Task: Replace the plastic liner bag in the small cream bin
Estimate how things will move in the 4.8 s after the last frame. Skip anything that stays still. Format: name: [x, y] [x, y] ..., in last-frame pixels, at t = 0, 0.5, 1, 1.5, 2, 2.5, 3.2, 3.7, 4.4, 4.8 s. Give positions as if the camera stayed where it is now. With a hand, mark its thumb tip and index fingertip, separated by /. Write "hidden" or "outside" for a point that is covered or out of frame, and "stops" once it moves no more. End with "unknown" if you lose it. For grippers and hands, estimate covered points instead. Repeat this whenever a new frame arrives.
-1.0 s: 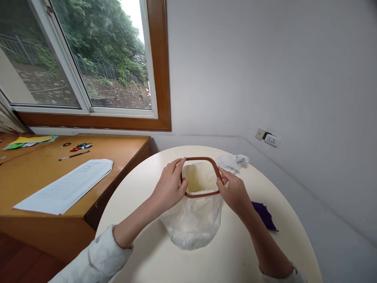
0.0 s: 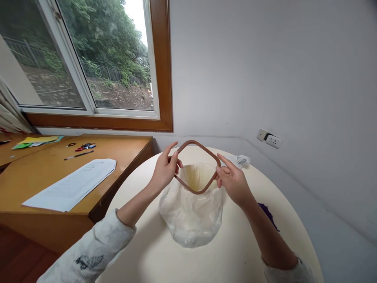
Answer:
brown plastic rim ring: [197, 167] [202, 174] [201, 177] [200, 177] [200, 176] [213, 167] [243, 169] [222, 172] [214, 186] [214, 187]
small cream bin: [197, 195] [197, 195] [197, 195] [197, 195] [197, 195] [197, 195] [195, 196] [213, 201] [214, 205] [214, 205]
translucent white liner bag: [191, 213] [191, 213] [191, 213] [191, 213] [191, 213] [191, 213] [190, 211] [220, 222] [216, 224] [216, 224]
left hand: [179, 152]/[179, 143] [189, 172]/[187, 163] [186, 177]/[189, 174] [184, 176]/[184, 168] [184, 176]/[185, 170] [186, 157]/[186, 148] [212, 178]/[212, 182] [192, 176]/[187, 180] [193, 170]/[195, 165] [198, 185]/[204, 172]
right hand: [218, 167]/[218, 154] [215, 161]/[209, 159] [212, 163]/[206, 164] [209, 161]/[205, 164] [209, 161]/[208, 170] [220, 156]/[218, 159] [248, 165]/[245, 166] [237, 168]/[232, 168] [224, 171]/[221, 177] [223, 172]/[221, 177]

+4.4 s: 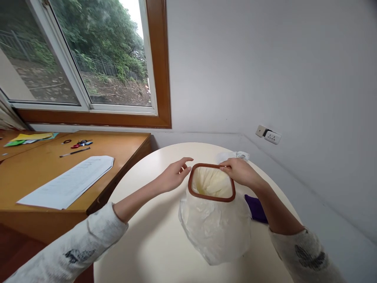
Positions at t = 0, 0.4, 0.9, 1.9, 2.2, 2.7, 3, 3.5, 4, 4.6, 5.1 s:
brown plastic rim ring: [212, 182] [213, 183] [213, 184] [205, 200] [204, 209] [202, 199] [195, 185] [209, 178] [254, 175] [268, 171] [263, 174]
small cream bin: [211, 201] [211, 201] [211, 201] [205, 212] [204, 218] [202, 210] [197, 197] [210, 194] [250, 192] [262, 190] [258, 192]
translucent white liner bag: [214, 220] [214, 220] [214, 220] [206, 230] [206, 233] [205, 227] [204, 214] [213, 207] [249, 200] [260, 195] [249, 194]
purple cloth: [256, 209] [256, 209] [256, 209] [256, 209] [256, 209] [256, 209] [256, 209] [279, 221] [299, 253] [282, 237] [270, 245]
left hand: [191, 167]/[194, 162] [196, 182]/[202, 169] [197, 183]/[202, 173] [197, 233]/[196, 223] [201, 249]/[192, 242] [201, 229]/[197, 226] [205, 214]/[198, 205] [219, 197]/[210, 200] [272, 197]/[260, 197] [282, 198]/[280, 190] [176, 230]/[183, 206]
right hand: [222, 168]/[220, 173] [221, 169]/[219, 174] [223, 168]/[217, 166] [225, 221]/[220, 216] [227, 233]/[222, 225] [226, 224]/[220, 206] [250, 198]/[242, 192] [262, 230]/[260, 216] [280, 268]/[274, 246] [275, 253]/[267, 232] [220, 237]/[213, 213]

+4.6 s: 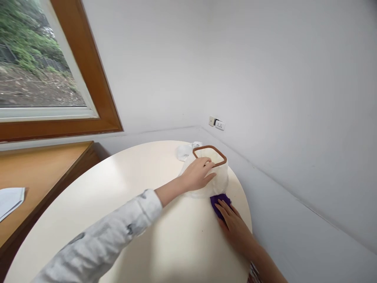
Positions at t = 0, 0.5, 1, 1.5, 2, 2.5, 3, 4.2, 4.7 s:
brown plastic rim ring: [210, 156] [207, 159] [207, 159] [207, 159] [196, 165] [135, 188] [129, 172] [198, 179] [194, 185]
small cream bin: [207, 172] [205, 175] [205, 175] [205, 175] [192, 180] [137, 202] hidden [134, 199] [134, 200]
translucent white liner bag: [205, 177] [197, 180] [197, 180] [197, 180] [183, 186] [130, 209] hidden [145, 200] [148, 201]
purple cloth: [220, 204] [212, 214] stops
left hand: [215, 174]/[215, 169] [127, 244]/[133, 215] [125, 253]/[130, 224] [123, 237]/[131, 220] [149, 208]/[143, 190] unknown
right hand: [221, 218]/[215, 205] [173, 228]/[166, 208] unknown

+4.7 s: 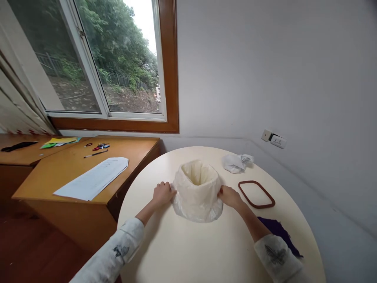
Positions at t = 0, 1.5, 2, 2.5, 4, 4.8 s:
small cream bin: [199, 186] [199, 186] [203, 177] [204, 183] [199, 170] [197, 166]
translucent white liner bag: [198, 193] [200, 183] [168, 186] [166, 112] [170, 176] [168, 172]
left hand: [176, 189]/[171, 189] [169, 189]/[181, 194] [161, 181]/[164, 177] [148, 104]/[146, 101] [174, 191]/[176, 176] [174, 176]/[171, 175]
right hand: [220, 194]/[222, 195] [212, 210]/[209, 217] [199, 201]/[190, 201] [210, 187]/[210, 189] [200, 171]/[200, 170] [207, 165]/[204, 158]

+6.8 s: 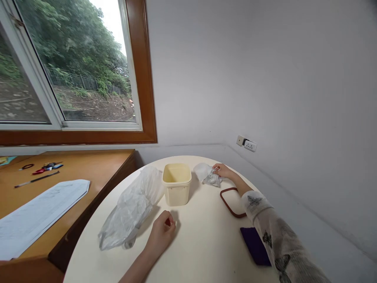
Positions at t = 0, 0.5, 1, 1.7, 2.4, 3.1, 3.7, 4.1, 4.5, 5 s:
white plastic bag: [208, 175] [210, 205] [197, 233] [186, 225] [193, 225] [179, 240] [180, 239] [181, 239] [179, 242] [179, 235]
left hand: [173, 223]/[172, 226] [182, 222]/[179, 228] [196, 240]/[192, 224] [190, 233]/[187, 227] [184, 231]/[182, 232] [167, 215]/[163, 224] [161, 210]/[167, 207] [175, 218]/[176, 212] [174, 221]/[172, 211] [164, 215]/[158, 220]
right hand: [212, 169]/[211, 168] [213, 191]/[214, 190] [196, 230]/[192, 220] [192, 230]/[193, 227] [193, 225]/[197, 225] [192, 214]/[182, 202] [203, 221]/[192, 222] [199, 219]/[192, 214] [187, 220]/[178, 213] [202, 195]/[199, 194]

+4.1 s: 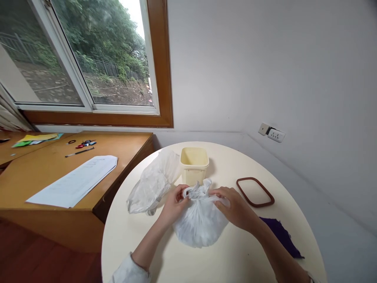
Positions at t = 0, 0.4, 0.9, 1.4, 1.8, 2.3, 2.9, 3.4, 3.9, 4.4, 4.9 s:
white plastic bag: [200, 215] [198, 217] [200, 211] [209, 194] [201, 196] [198, 204] [196, 201] [210, 199] [207, 198] [209, 193] [204, 188]
left hand: [193, 196]/[193, 190] [192, 198]/[190, 190] [183, 191]/[178, 195] [208, 195]/[206, 189] [209, 182]/[205, 182] unknown
right hand: [217, 200]/[210, 195] [205, 199]/[196, 192] [222, 178]/[218, 177] [239, 148]/[237, 149] [259, 146]/[258, 140] [206, 180]/[207, 180] [207, 189]/[205, 178] [232, 168]/[222, 167] [215, 184]/[209, 180] [228, 156]/[220, 147] [221, 162]/[214, 157]

